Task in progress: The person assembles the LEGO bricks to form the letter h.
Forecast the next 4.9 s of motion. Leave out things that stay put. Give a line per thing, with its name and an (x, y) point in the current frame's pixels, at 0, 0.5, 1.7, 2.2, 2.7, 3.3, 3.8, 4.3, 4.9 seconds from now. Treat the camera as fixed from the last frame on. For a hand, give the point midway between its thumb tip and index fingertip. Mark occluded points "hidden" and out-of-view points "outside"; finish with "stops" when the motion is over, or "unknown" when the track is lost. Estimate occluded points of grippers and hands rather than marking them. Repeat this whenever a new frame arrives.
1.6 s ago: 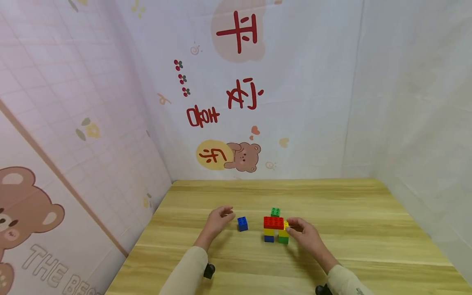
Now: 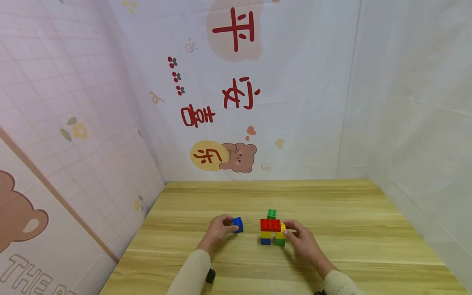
blue square LEGO brick: (238, 225) (237, 213) (261, 207) (268, 213) (268, 215) (266, 218) stops
left hand: (236, 226) (236, 215) (261, 208) (268, 212) (268, 216) (266, 217) stops

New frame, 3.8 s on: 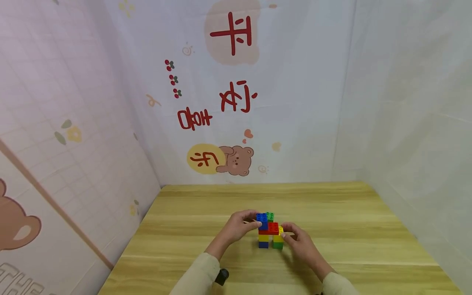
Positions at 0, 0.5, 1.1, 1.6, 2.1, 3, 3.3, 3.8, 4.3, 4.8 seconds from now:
green square LEGO brick: (270, 217) (270, 217) (270, 217) (270, 217) (270, 217) (270, 217) (270, 217) (270, 217) (270, 217) (254, 209)
left hand: (262, 221) (262, 221) (262, 222) (262, 221) (262, 221) (247, 225) (249, 220) (261, 214) (265, 220) (253, 211)

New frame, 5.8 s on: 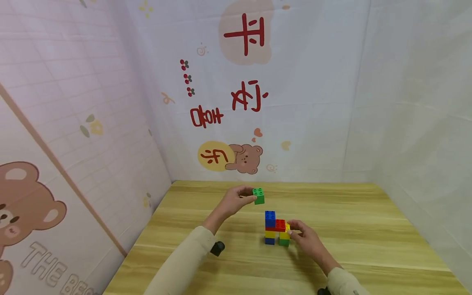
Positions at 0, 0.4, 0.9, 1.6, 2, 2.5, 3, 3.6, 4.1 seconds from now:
green square LEGO brick: (258, 196) (266, 201) (270, 207) (271, 209) stops
left hand: (257, 196) (265, 201) (268, 207) (271, 209) (271, 209) (270, 210) (269, 209) (269, 210) (266, 229)

